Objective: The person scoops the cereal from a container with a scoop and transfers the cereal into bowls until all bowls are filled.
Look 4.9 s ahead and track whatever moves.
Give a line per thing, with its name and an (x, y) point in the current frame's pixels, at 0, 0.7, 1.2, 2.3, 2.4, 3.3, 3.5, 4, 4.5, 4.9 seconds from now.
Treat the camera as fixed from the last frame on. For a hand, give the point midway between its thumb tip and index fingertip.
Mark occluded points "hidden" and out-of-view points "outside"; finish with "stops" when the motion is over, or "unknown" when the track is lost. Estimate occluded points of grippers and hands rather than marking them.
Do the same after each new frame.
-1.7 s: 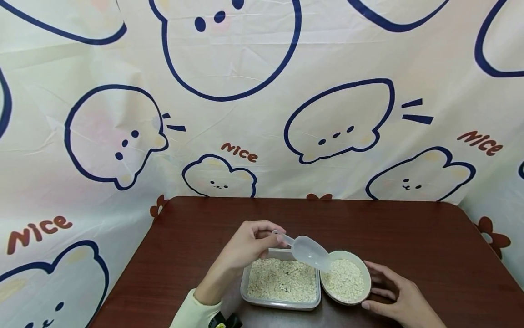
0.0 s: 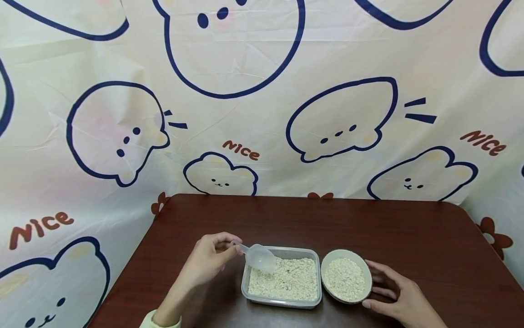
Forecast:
translucent plastic scoop: (260, 257) (269, 267) (281, 271) (287, 271) (286, 270) (284, 265) (283, 263) (289, 255) (310, 252) (325, 255)
left hand: (236, 247) (247, 256) (262, 265) (260, 262) (259, 262) (253, 254) (252, 252) (260, 246) (280, 240) (298, 242)

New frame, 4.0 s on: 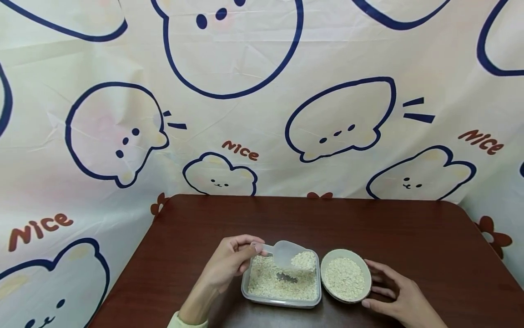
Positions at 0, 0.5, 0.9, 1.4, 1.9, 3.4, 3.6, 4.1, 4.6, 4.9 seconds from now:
translucent plastic scoop: (289, 255) (310, 251) (325, 255) (330, 256) (327, 252) (275, 257) (267, 262) (263, 269) (275, 277) (279, 279)
left hand: (259, 246) (280, 240) (298, 242) (307, 242) (305, 238) (249, 242) (243, 245) (242, 254) (253, 263) (260, 266)

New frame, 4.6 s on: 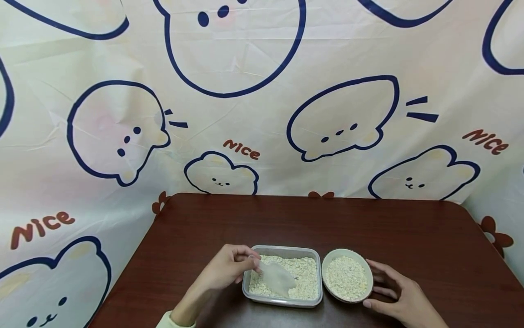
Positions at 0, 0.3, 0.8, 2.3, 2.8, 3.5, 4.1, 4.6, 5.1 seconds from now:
translucent plastic scoop: (276, 277) (280, 279) (284, 280) (281, 270) (280, 261) (294, 252) (316, 249) (330, 252) (328, 254)
left hand: (254, 263) (261, 265) (263, 265) (254, 255) (252, 248) (264, 239) (286, 235) (303, 237) (307, 240)

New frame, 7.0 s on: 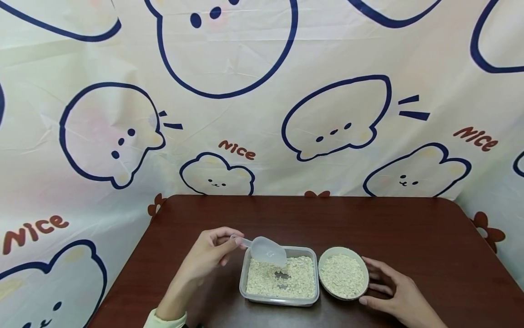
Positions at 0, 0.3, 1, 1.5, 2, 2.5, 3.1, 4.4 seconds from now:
translucent plastic scoop: (266, 251) (260, 256) (259, 274) (274, 280) (280, 280) (282, 280) (281, 279) (283, 257)
left hand: (238, 239) (233, 243) (239, 255) (254, 269) (260, 269) (260, 270) (257, 266) (253, 246)

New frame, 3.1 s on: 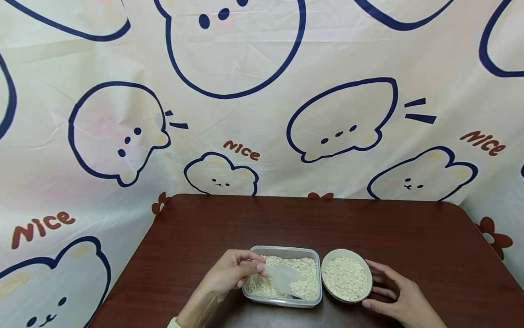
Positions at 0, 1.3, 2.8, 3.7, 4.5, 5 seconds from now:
translucent plastic scoop: (284, 280) (286, 258) (327, 252) (324, 247) (328, 260) (312, 252)
left hand: (260, 266) (257, 246) (303, 238) (301, 235) (306, 248) (284, 238)

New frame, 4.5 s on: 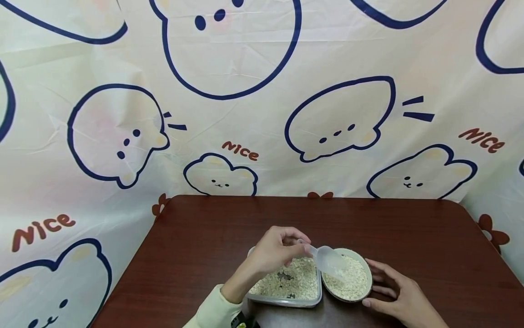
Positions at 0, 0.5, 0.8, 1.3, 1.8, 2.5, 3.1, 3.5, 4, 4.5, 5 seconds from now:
translucent plastic scoop: (327, 260) (311, 252) (294, 248) (272, 256) (269, 263) (284, 272) (290, 276) (290, 274) (285, 264) (286, 256) (302, 254)
left hand: (305, 248) (283, 238) (265, 236) (245, 245) (247, 254) (263, 268) (270, 270) (265, 266) (258, 258) (258, 249) (275, 245)

